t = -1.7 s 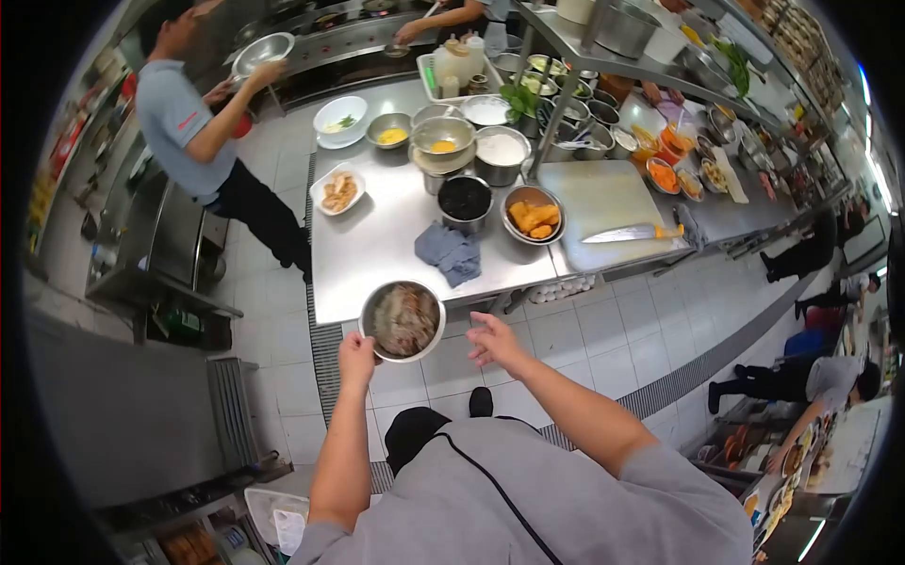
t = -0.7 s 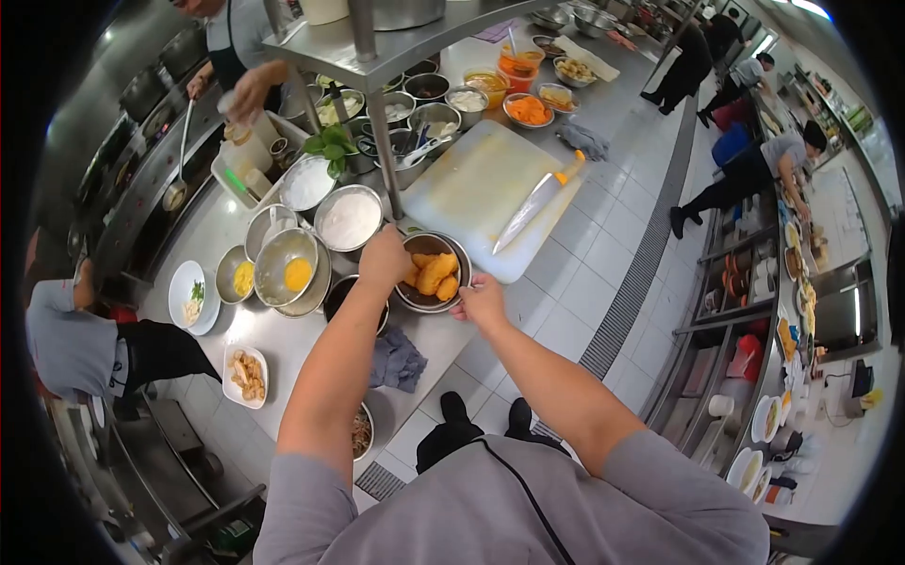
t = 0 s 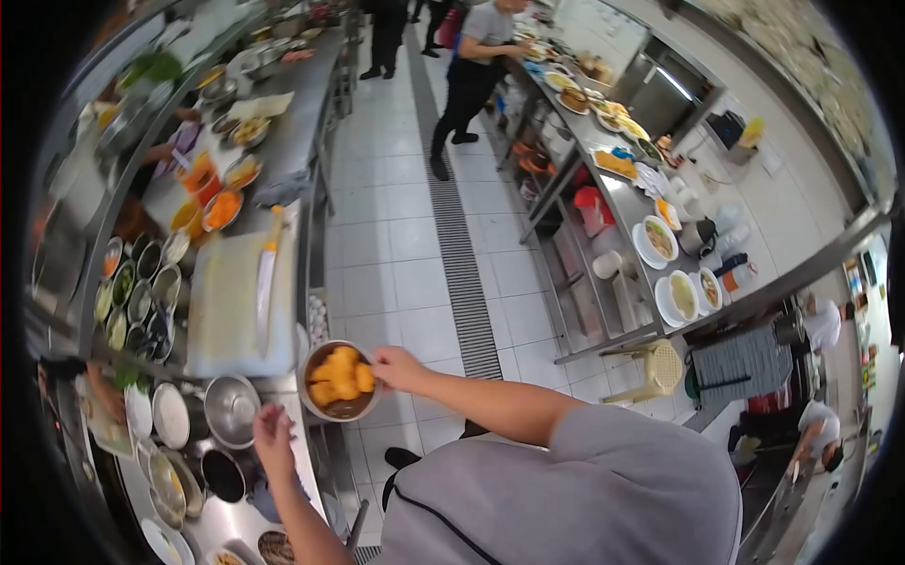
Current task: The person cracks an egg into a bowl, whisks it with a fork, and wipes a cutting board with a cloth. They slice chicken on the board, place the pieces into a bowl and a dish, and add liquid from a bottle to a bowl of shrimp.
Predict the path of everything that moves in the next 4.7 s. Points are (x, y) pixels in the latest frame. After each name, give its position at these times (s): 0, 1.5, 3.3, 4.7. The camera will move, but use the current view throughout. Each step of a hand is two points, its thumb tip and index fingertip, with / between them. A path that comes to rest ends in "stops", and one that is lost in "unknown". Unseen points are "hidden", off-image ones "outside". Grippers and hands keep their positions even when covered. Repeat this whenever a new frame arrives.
squeeze bottle of brownish liquid: hidden hidden (163, 534) (92, 473)
left hand: (283, 413)/(275, 405) outside outside outside
right hand: (372, 363)/(377, 366) (352, 444)/(344, 441) (165, 552)/(147, 539) (106, 494)/(90, 475)

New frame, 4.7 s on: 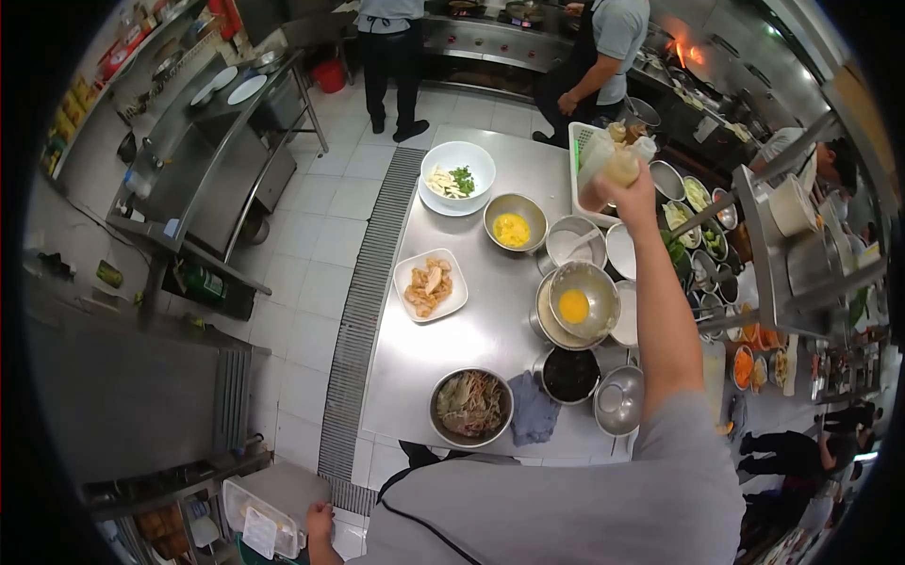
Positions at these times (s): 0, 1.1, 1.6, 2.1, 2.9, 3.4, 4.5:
squeeze bottle of brownish liquid: (619, 169) (601, 174) (601, 174) (601, 174) (601, 174) hidden hidden
clear squeeze bottle: (642, 150) (657, 135) (514, 433) (533, 445) (604, 253) (639, 147) hidden
steel refrigerator door: (130, 381) (130, 381) (130, 381) (130, 381) (144, 385) (116, 499) (156, 512)
left hand: (328, 501)/(326, 499) (303, 502)/(303, 500) (194, 406)/(192, 399) (78, 322)/(69, 323) (54, 337)/(49, 337) unknown
right hand: (597, 181)/(613, 157) (664, 127)/(696, 113) (495, 463)/(511, 423) (513, 473)/(532, 432) (586, 253)/(610, 219) (600, 136)/(617, 126) (302, 390)/(303, 377)

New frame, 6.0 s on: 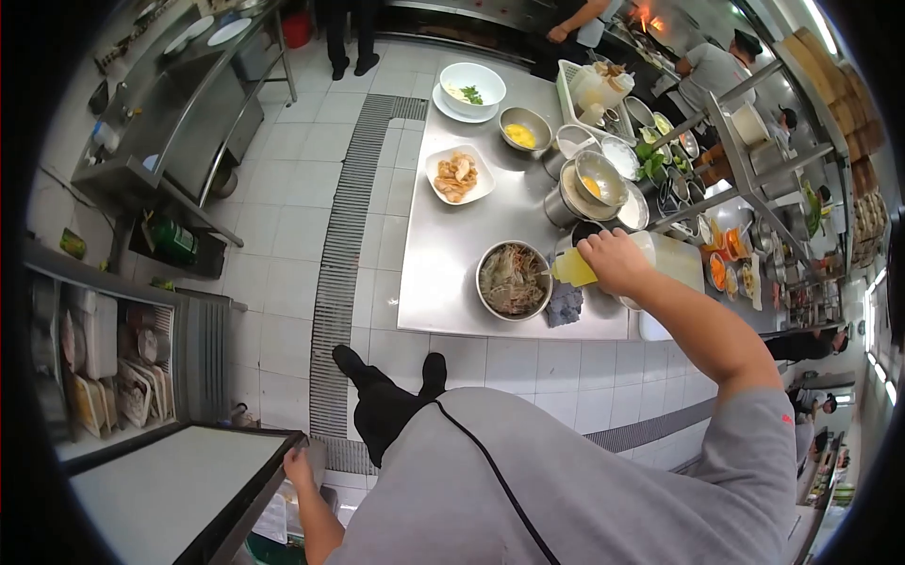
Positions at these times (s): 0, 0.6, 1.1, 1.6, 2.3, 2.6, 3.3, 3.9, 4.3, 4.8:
steel bowl of raw shrimp: (513, 280) (513, 280) (513, 280) (513, 280) (513, 280) (516, 282) (602, 455) (621, 522) (682, 490) (714, 459)
empty steel mixing bowl: (632, 279) (632, 279) (632, 279) (632, 279) (632, 279) (632, 279) (632, 279) (630, 279) (650, 274) (732, 313)
squeeze bottle of yellow liquid: (594, 261) (591, 281) (531, 319) (102, 261) (136, 281) hidden hidden hidden hidden hidden
steel refrigerator door: (170, 494) (170, 496) (139, 538) (139, 538) hidden hidden hidden hidden hidden hidden
left hand: (303, 441)/(293, 440) (300, 423)/(292, 423) (420, 344)/(412, 282) (186, 286)/(170, 281) (172, 318)/(156, 317) (302, 379)/(302, 371) (473, 328)/(467, 324) (637, 267)/(646, 254) (656, 246)/(661, 238) (738, 313)/(734, 313)
right hand: (600, 262)/(591, 249) (601, 287)/(599, 269) (520, 325)/(547, 285) (240, 291)/(234, 243) (447, 307)/(460, 320) (507, 305)/(503, 301) (586, 469)/(591, 462) (599, 529)/(601, 528) (664, 502)/(667, 499) (701, 470)/(699, 470)

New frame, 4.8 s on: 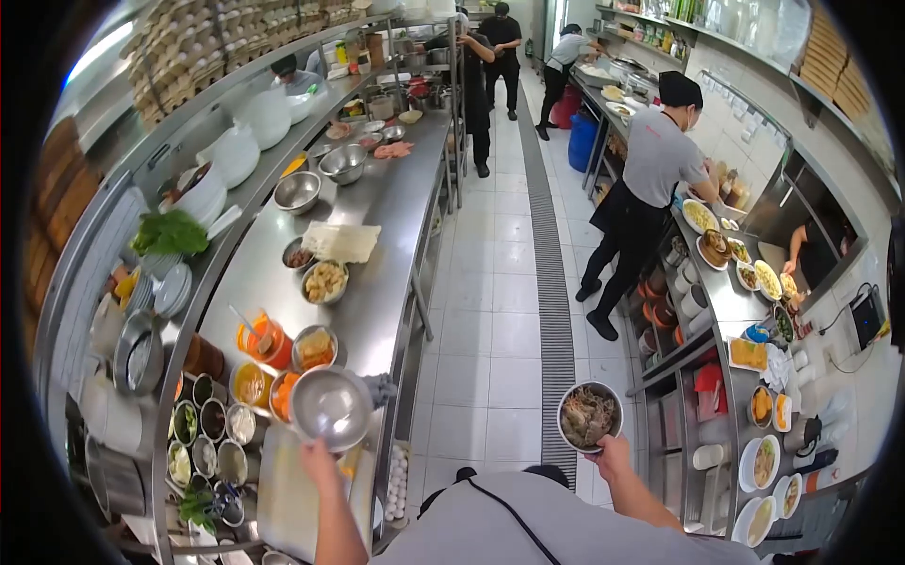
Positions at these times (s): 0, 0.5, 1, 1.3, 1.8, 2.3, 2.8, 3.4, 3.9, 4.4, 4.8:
steel bowl of raw shrimp: (590, 417) (610, 312) (576, 207) (592, 200) (525, 120) (476, 88) (477, 89) (459, 79) (449, 81) stops
empty steel mixing bowl: (331, 408) (427, 307) (425, 216) (425, 168) (441, 118) stops
left hand: (321, 425)/(322, 430) (420, 314)/(422, 318) (420, 215)/(421, 219) (425, 161)/(426, 164) (475, 128)/(474, 132) (473, 99)/(470, 101) (480, 94)/(473, 100) (462, 84)/(458, 87) (448, 82)/(447, 85) (449, 87)/(447, 90) (450, 88)/(447, 92)
right hand: (601, 437)/(603, 421) (616, 333)/(619, 327) (584, 225)/(586, 224) (596, 216)/(602, 218) (535, 129)/(534, 130) (487, 87)/(483, 91) (440, 83)/(439, 84) stops

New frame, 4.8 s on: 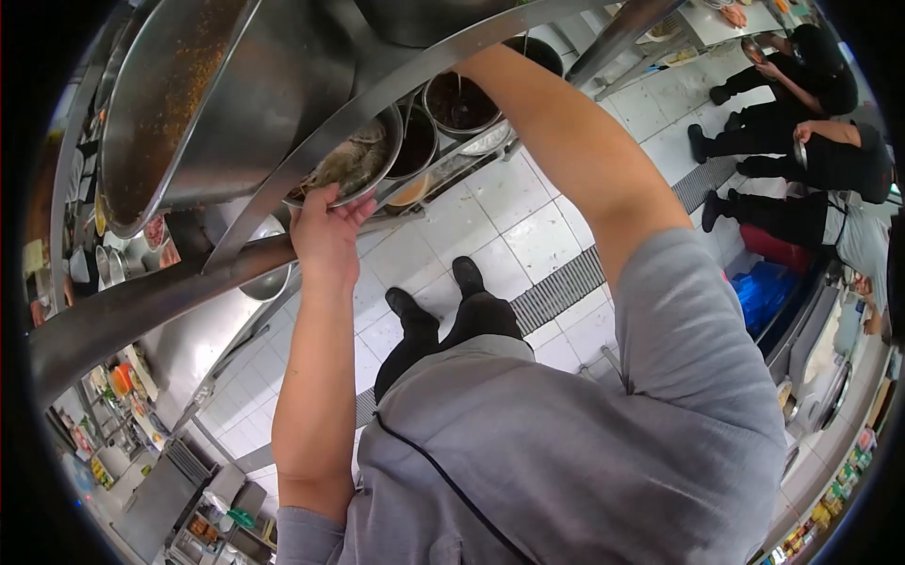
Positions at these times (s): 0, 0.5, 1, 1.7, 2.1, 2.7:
steel bowl of raw shrimp: (346, 158) (359, 150) (451, 219) (574, 405) (582, 426) (603, 412)
empty steel mixing bowl: (264, 277) (264, 277) (264, 277) (263, 269) (329, 337) (438, 413)
left hand: (329, 183)/(335, 167) (338, 165)/(336, 161) (360, 280)/(358, 248) (253, 294)/(259, 286) (308, 355)/(313, 347) (406, 425)/(408, 417)
right hand: (396, 40)/(398, 26) (409, 34)/(410, 20) (486, 256)/(477, 224) (553, 424)/(565, 410) (567, 442)/(578, 429) (591, 431)/(599, 418)

